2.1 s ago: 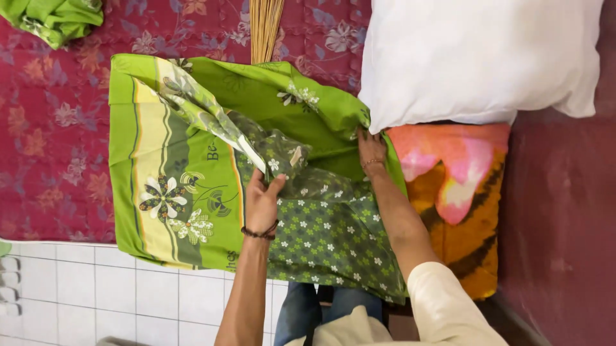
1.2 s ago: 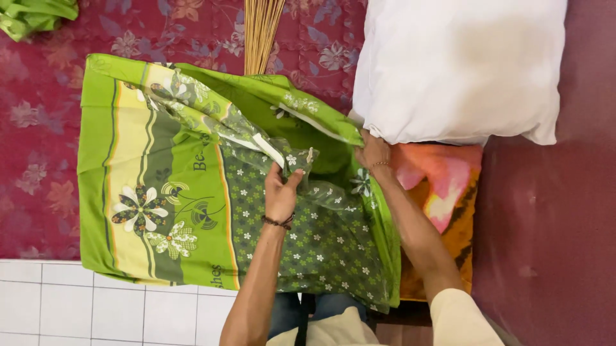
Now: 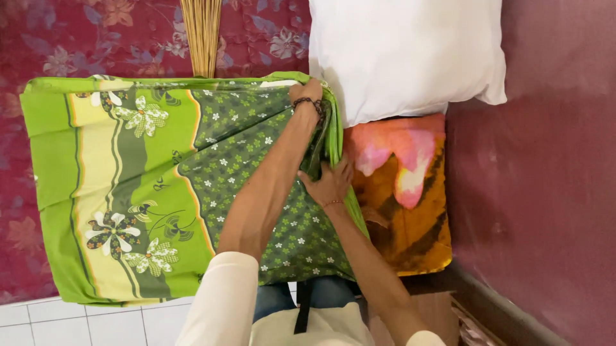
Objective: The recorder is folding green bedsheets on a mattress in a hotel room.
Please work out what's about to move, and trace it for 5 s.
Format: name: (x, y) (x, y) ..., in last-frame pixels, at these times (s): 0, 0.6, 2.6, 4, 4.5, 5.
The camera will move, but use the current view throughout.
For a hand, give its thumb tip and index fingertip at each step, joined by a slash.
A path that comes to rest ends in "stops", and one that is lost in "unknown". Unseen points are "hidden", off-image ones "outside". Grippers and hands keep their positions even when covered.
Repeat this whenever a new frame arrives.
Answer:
green floral bedsheet: (191, 189) (201, 191) (236, 162) (211, 142) (195, 168) (166, 190)
right hand: (306, 171)/(324, 162) (322, 187)/(345, 179) (383, 261)/(405, 249) unknown

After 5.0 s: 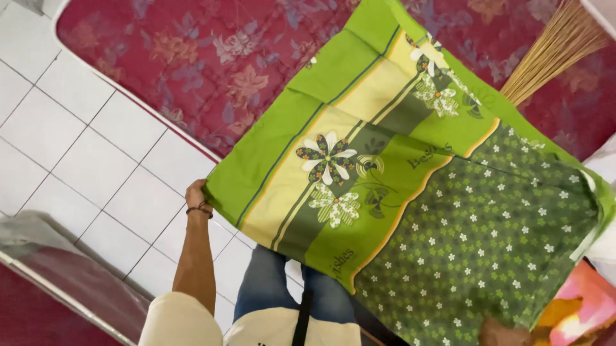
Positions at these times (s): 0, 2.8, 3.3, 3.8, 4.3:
green floral bedsheet: (409, 183) hidden (418, 96) (435, 107) (472, 123)
right hand: (491, 318)/(503, 314) (400, 246)/(390, 251) (398, 252)/(394, 264) (421, 268)/(436, 277) (431, 276)/(438, 280)

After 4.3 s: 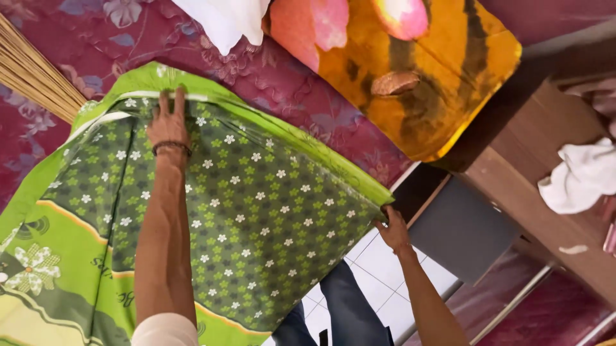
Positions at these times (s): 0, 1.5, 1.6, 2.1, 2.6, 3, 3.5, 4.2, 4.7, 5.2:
green floral bedsheet: (135, 255) (192, 243) (184, 245) (140, 265) (142, 250) (146, 252) (120, 255) (178, 248) (191, 236) (175, 240)
left hand: (172, 126)/(180, 89) (171, 254)/(149, 244) (162, 258)/(145, 249) (44, 293)/(19, 285) (29, 291)/outside (41, 300)/(18, 291) outside (58, 320)/(50, 333) (47, 300)/(61, 302) (52, 308)/(36, 304)
right hand: (373, 221)/(382, 208) (264, 202)/(251, 179) (262, 204)/(252, 180) (179, 136)/(174, 124) (173, 70)/(140, 55) (179, 71)/(170, 64) (182, 73)/(170, 66) (253, 103)/(266, 97) (255, 98)/(251, 91) (248, 105)/(243, 95)

